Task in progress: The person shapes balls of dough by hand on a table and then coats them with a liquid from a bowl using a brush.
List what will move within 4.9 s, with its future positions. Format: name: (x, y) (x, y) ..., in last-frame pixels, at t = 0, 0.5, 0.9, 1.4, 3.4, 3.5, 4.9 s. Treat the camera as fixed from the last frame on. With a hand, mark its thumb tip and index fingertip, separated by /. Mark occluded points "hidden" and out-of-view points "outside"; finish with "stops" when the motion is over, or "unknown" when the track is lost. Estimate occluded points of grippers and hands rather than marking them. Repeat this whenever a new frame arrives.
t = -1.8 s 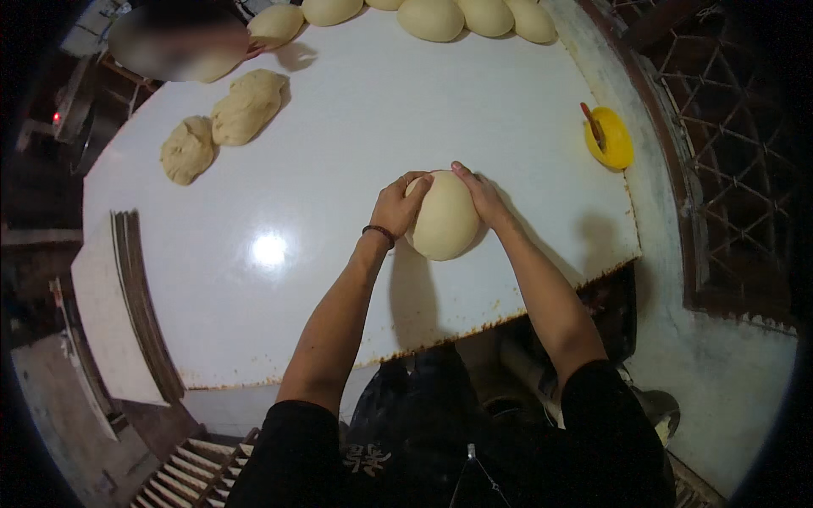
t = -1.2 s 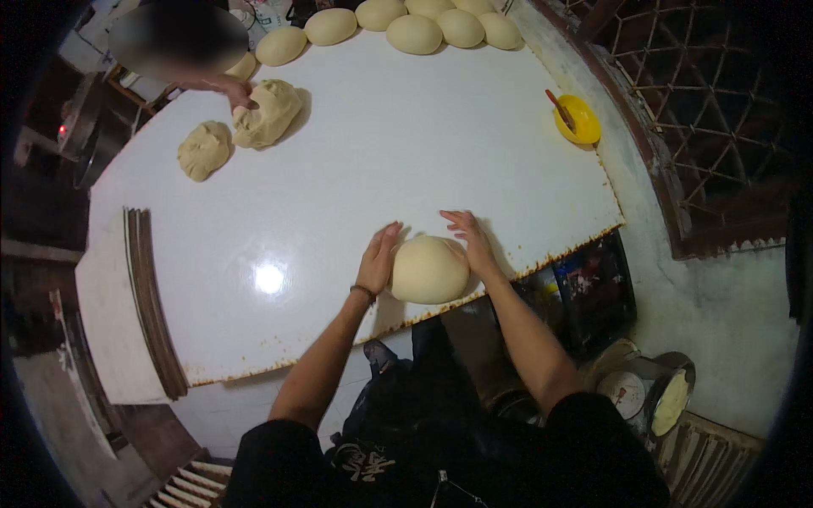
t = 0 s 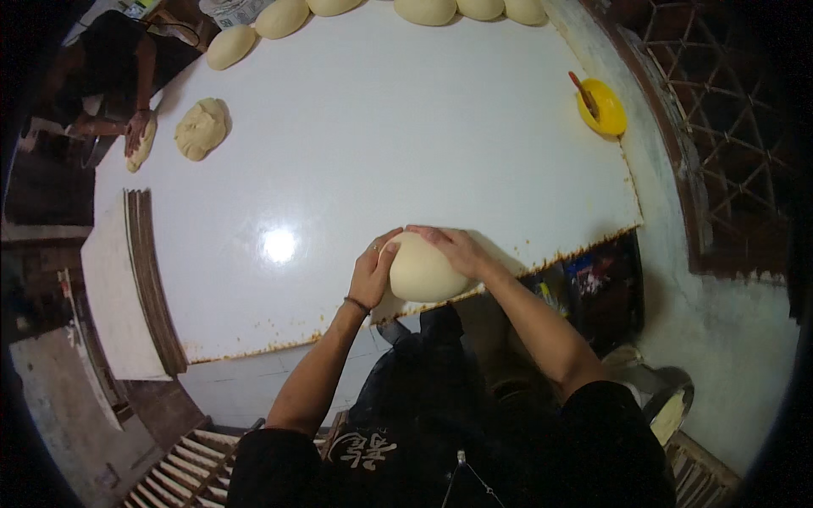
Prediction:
large pale dough ball: (427, 267) (430, 260) (437, 133) (430, 148) (418, 288) (418, 294) outside
left hand: (394, 244)/(400, 231) (375, 225)/(397, 222) (388, 153)/(402, 145) (412, 128)/(420, 140) (410, 255)/(408, 245) (413, 264)/(410, 252) (281, 328)/(286, 320)
right hand: (427, 235)/(413, 233) (476, 213)/(447, 209) (437, 91)/(416, 112) (444, 112)/(430, 134) (420, 249)/(416, 243) (420, 262)/(416, 250) (415, 17)/(393, 23)

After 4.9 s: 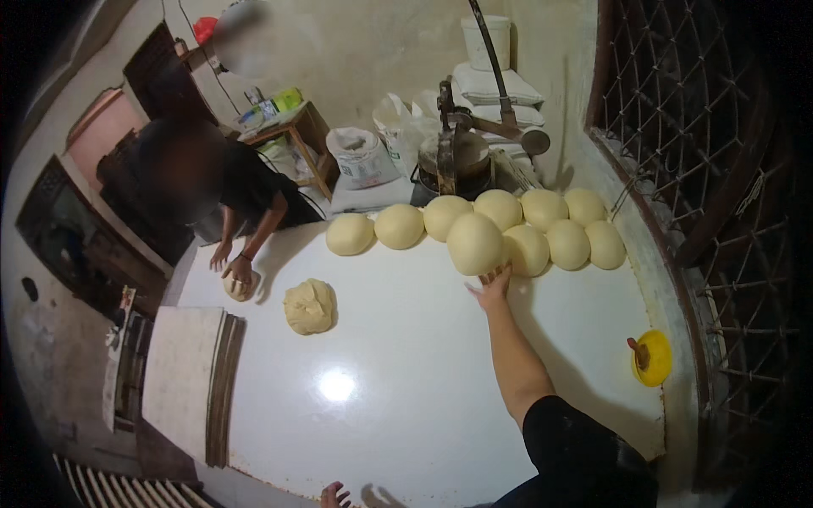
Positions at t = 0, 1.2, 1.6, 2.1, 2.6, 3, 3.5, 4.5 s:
large pale dough ball: (476, 244) (457, 268) stops
pale dough portion: (310, 306) (347, 489) outside outside (419, 461) (367, 441) (421, 493) (414, 469)
left hand: (329, 489)/(335, 484) (340, 460)/(340, 438) outside outside (430, 455)/(430, 432) (381, 476)/(375, 427) outside (424, 451)/(427, 445)
right hand: (510, 261)/(491, 258) (338, 482)/(357, 412) unknown

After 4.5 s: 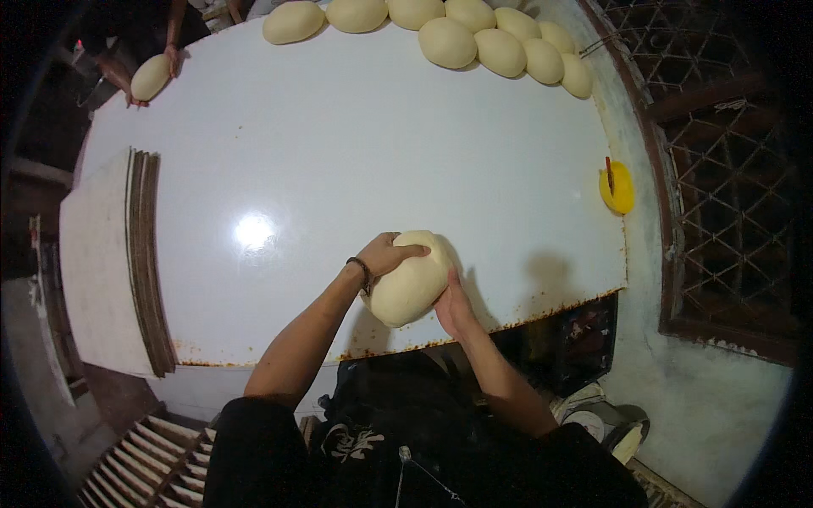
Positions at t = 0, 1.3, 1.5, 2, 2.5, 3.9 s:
pale dough portion: (409, 279) (427, 268) (431, 267) (423, 230) (416, 307) (399, 327)
left hand: (425, 252)/(417, 247) (383, 230)/(378, 222) (402, 238)/(412, 244) (388, 194)/(406, 189) (377, 290)/(379, 271) (384, 307)/(380, 287)
right hand: (455, 264)/(431, 260) (492, 213)/(476, 209) (471, 235)/(444, 229) (461, 174)/(429, 170) (436, 263)/(427, 255) (389, 307)/(384, 281)

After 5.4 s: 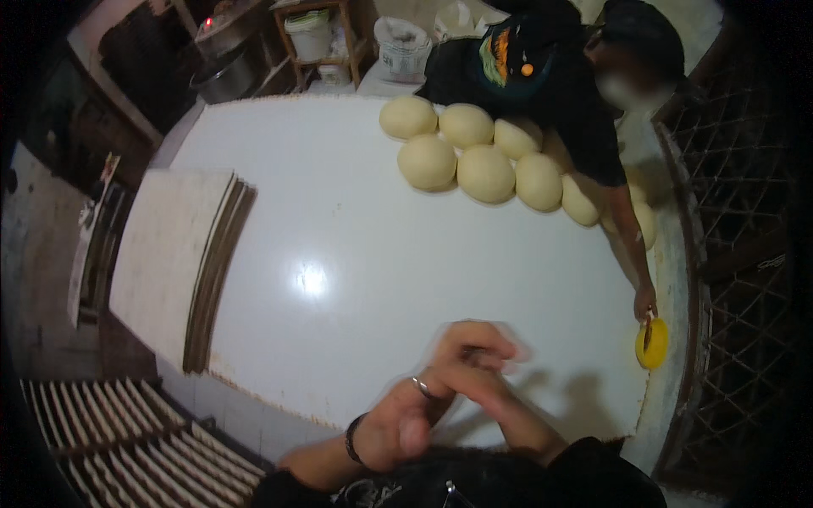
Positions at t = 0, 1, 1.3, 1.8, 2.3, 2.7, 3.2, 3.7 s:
right hand: (466, 323)/(462, 320) (492, 361)/(487, 357) (493, 361)/(487, 356) (502, 359)/(498, 351) (474, 362)/(487, 351) (471, 369)/(485, 357) (467, 373)/(482, 364) (464, 371)/(476, 363)

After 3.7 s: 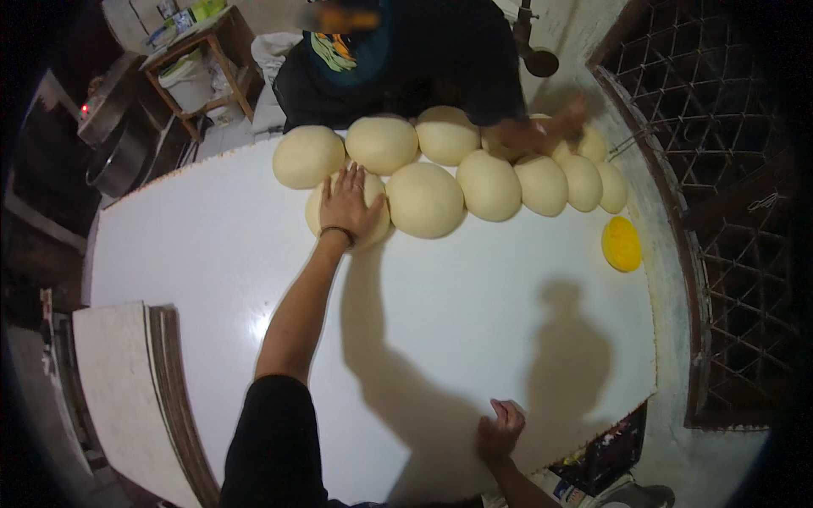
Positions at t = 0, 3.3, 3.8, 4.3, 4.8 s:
orange-handled brush: (689, 378) (689, 378) (676, 267) (678, 197) (649, 153)
right hand: (484, 418)/(494, 404) (577, 404)/(583, 395) (622, 259)/(625, 248) (641, 194)/(640, 191) (620, 157)/(622, 155)

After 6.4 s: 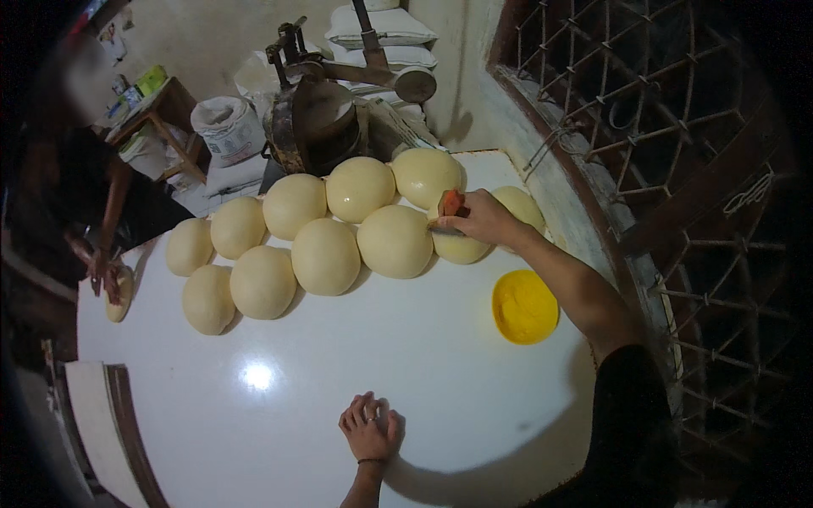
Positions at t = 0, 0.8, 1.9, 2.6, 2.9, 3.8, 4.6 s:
orange-handled brush: (448, 212) (497, 223) (377, 172) (479, 200) (529, 313) (250, 325) (291, 247)
left hand: (391, 414)/(378, 404) (392, 411)/(376, 394) (324, 420)/(301, 412) (314, 419)/(295, 413) (318, 416)/(301, 411) (242, 412)/(235, 408) (245, 411)/(235, 407)
right hand: (448, 205)/(454, 198) (494, 220)/(495, 219) (383, 191)/(396, 184) (481, 188)/(484, 187) (537, 298)/(541, 298) (307, 288)/(312, 280) (327, 241)/(347, 233)

